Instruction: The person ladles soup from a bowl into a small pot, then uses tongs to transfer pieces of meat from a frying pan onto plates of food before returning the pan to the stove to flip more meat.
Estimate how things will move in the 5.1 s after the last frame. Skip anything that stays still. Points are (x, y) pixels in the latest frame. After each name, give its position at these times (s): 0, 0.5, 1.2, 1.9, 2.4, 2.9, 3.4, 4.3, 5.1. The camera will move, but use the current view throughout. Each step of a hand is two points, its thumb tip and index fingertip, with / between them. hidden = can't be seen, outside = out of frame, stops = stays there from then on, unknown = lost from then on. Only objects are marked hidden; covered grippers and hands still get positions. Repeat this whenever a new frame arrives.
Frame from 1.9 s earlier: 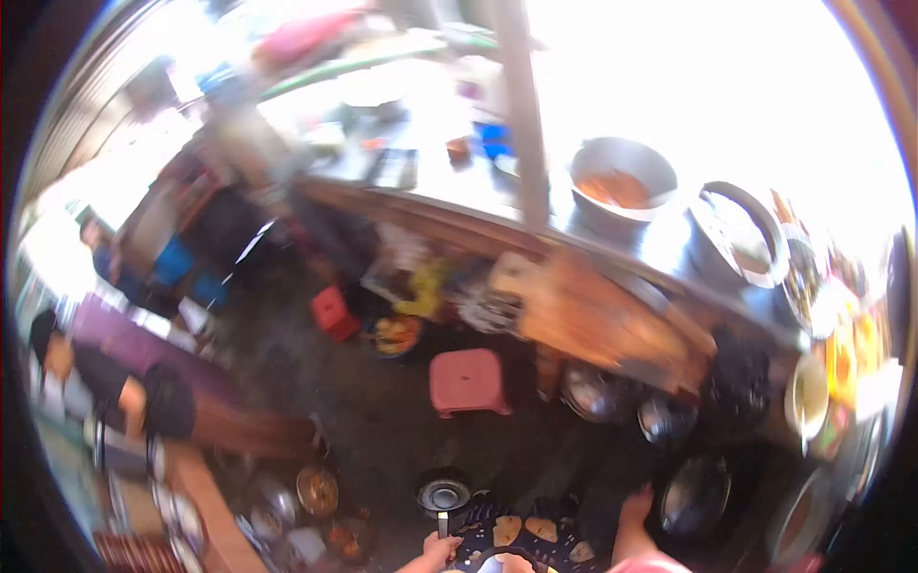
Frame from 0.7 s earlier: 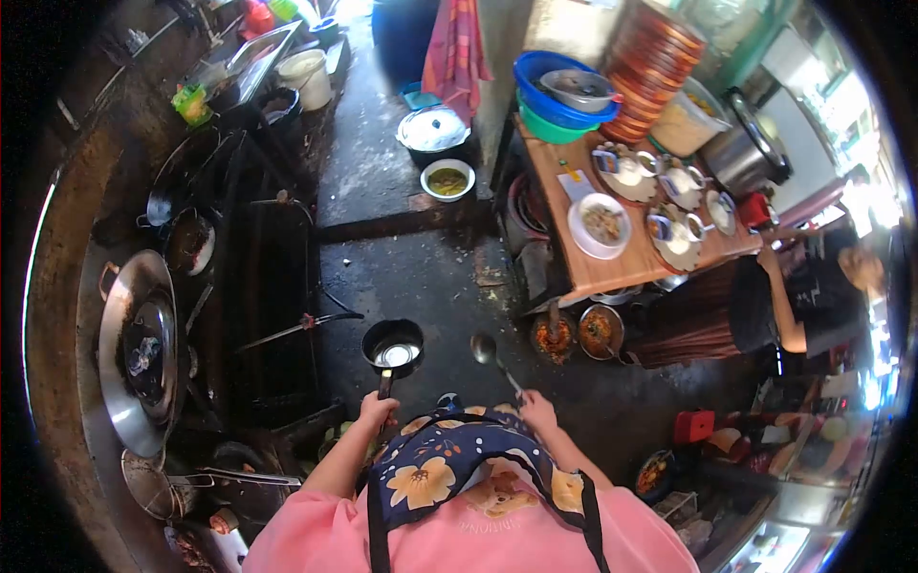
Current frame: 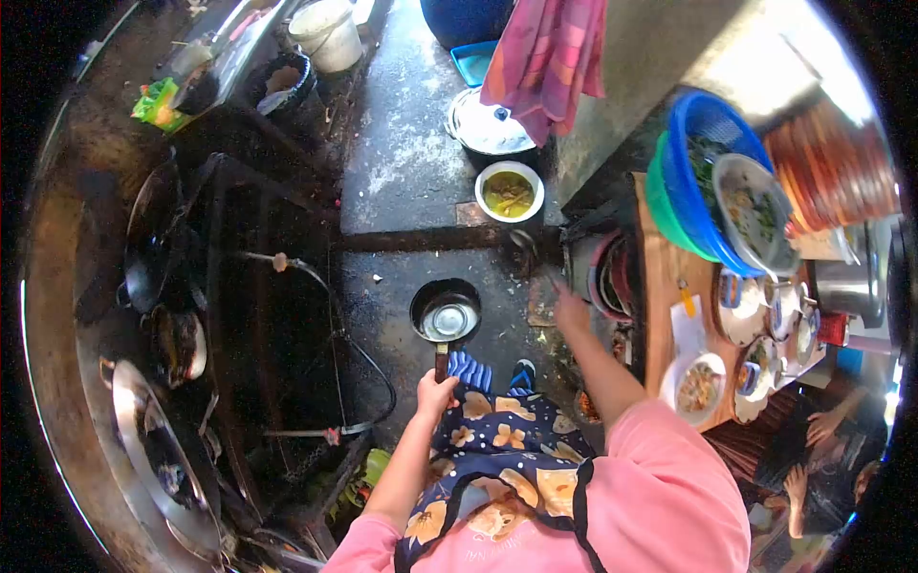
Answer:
small black saucepan: (446, 312) (453, 223) (447, 195) (464, 203) (475, 201) stops
metal ladle with pink handle: (542, 271) (525, 212) (514, 211) (522, 217) (502, 219) (521, 220) (516, 221) (520, 220) (521, 213)
left hand: (457, 376)/(450, 377) (457, 264)/(452, 265) (452, 230)/(448, 232) (465, 229)/(459, 236) (474, 228)/(468, 236) (467, 231)/(460, 238) stops
right hand: (560, 298)/(559, 284) (542, 233)/(539, 221) (531, 229)/(530, 222) (539, 239)/(536, 234) (519, 247)/(522, 234) (532, 237)/(535, 230) (532, 237)/(529, 233) (531, 239)/(533, 231) (539, 236)/(538, 228)

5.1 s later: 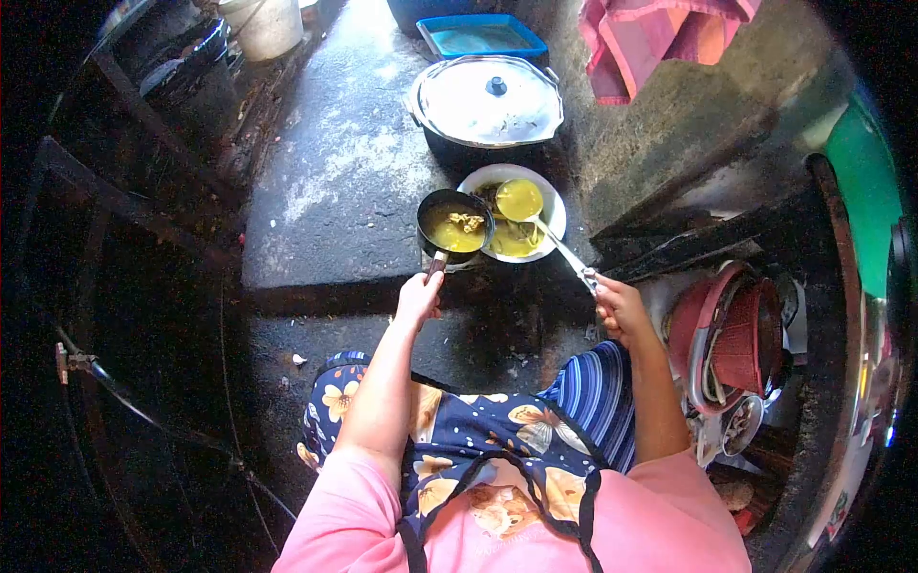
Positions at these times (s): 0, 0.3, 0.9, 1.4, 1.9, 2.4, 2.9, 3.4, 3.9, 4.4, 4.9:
metal ladle with pink handle: (556, 244) (527, 256) (552, 254) (557, 252) (538, 243) (546, 256) (544, 262) (558, 246) (551, 230) (548, 256) (563, 242)
left hand: (442, 272)/(436, 288) (444, 272)/(439, 287) (441, 273)/(437, 290) (442, 273)/(438, 288) (451, 290)/(440, 297) (444, 286)/(434, 293) stops
right hand: (597, 289)/(590, 273) (572, 299)/(567, 281) (581, 279)/(577, 271) (595, 290)/(585, 275) (574, 297)/(579, 269) (579, 290)/(574, 275) (577, 281)/(566, 275) (605, 284)/(594, 269) (585, 286)/(585, 262) (580, 278)/(572, 270) (607, 278)/(597, 264)

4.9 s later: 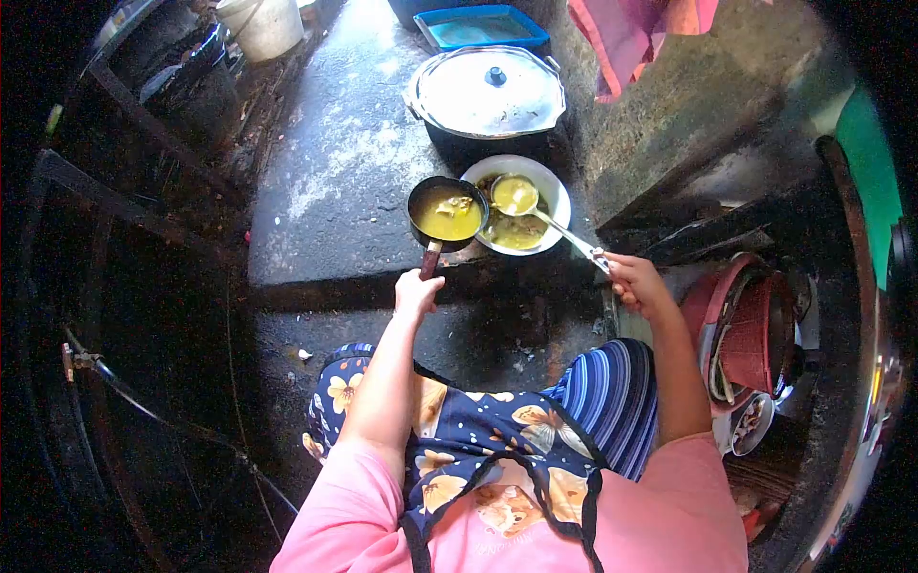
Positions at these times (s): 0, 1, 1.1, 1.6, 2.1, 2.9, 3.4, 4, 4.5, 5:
small black saucepan: (448, 212) (420, 202) (413, 206) (413, 200) (422, 190) (429, 185) (427, 186) (435, 187) (436, 181) (372, 152)
metal ladle with pink handle: (565, 233) (483, 244) (478, 248) (483, 244) (494, 239) (502, 231) (497, 228) (500, 232) (511, 229) (524, 224)
metal pot lid with black knob: (488, 90) (497, 89) (496, 89) (510, 112) (535, 209) (526, 219) (517, 222) stops
left hand: (443, 280)/(432, 285) (427, 283)/(415, 293) (422, 287)/(411, 297) (423, 286)/(410, 295) (429, 283)/(415, 291) (435, 274)/(423, 283) (435, 272)/(422, 282) (438, 270)/(426, 280) (443, 270)/(429, 281) (411, 304)/(389, 330)
right hand: (611, 270)/(600, 256) (532, 131)/(534, 145) (530, 126)/(532, 142) (561, 161)/(559, 165) (596, 265)/(594, 268) (588, 266)/(584, 269) (775, 419)/(725, 413) (709, 393)/(708, 395) (770, 364)/(727, 384) unknown

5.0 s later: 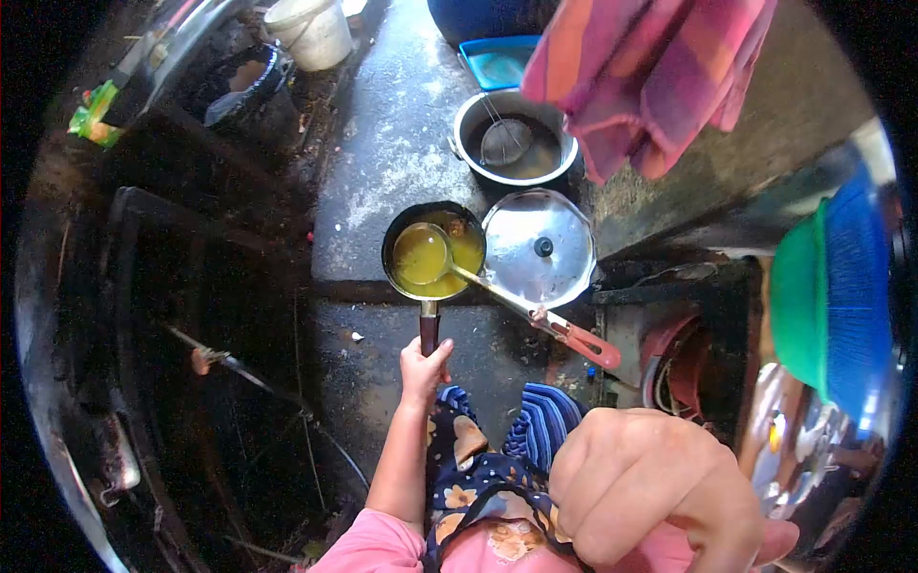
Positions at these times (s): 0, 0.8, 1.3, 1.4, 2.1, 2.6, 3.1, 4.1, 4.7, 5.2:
small black saucepan: (433, 252) outside hidden hidden hidden hidden hidden outside outside outside
metal ladle with pink handle: (514, 302) hidden hidden hidden hidden hidden hidden outside outside outside
left hand: (451, 341)/(440, 351) outside unknown

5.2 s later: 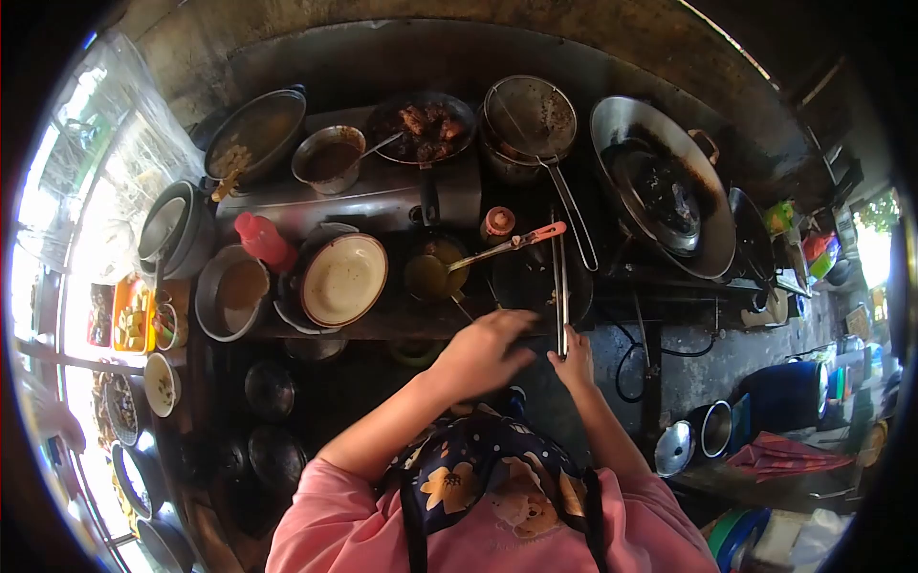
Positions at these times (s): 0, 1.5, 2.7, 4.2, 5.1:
long metal tongs: (559, 286) (630, 297) (464, 149) (453, 130) (482, 127)
browned piece of meat: hidden hidden hidden (388, 117) (432, 122)
left hand: (525, 358)/(527, 325) outside outside/(486, 560) (366, 401)/(373, 389) (362, 408)/(362, 400)
right hand: (557, 350)/(567, 325) (634, 382)/(646, 361) (497, 194)/(492, 172) (484, 158)/(478, 139) (514, 153)/(506, 134)

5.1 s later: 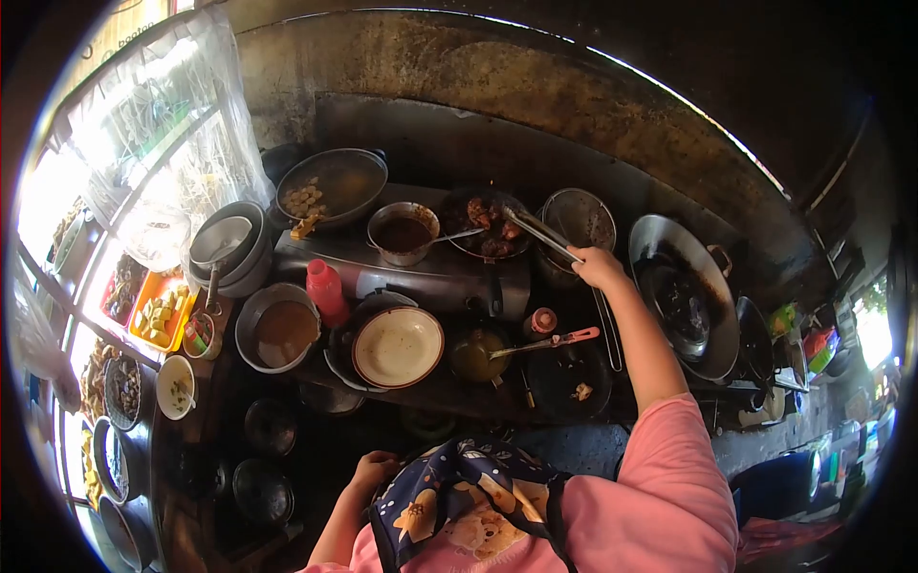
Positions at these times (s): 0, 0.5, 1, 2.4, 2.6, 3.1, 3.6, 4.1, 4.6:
long metal tongs: (542, 235) (542, 253) (554, 259) (554, 255) (557, 260) (516, 247) (515, 245) (530, 236) (515, 232)
browned piece of meat: (511, 226) (498, 222) (494, 248) (505, 237) (508, 235) hidden hidden hidden hidden
left hand: (396, 465)/(395, 458) (391, 468)/(388, 461) (374, 490)/(371, 486) (376, 502)/(374, 499) (374, 496)/(373, 492) outside/(591, 561) (610, 496)/(615, 451) (568, 480)/(572, 442) (488, 309)/(480, 302)
right hand: (575, 267)/(569, 249) (575, 284)/(567, 269) (601, 282)/(590, 264) (595, 289)/(588, 272) (599, 289)/(590, 268) (557, 278)/(544, 261) (548, 275)/(540, 256) (559, 270)/(554, 251) (549, 266)/(541, 248)

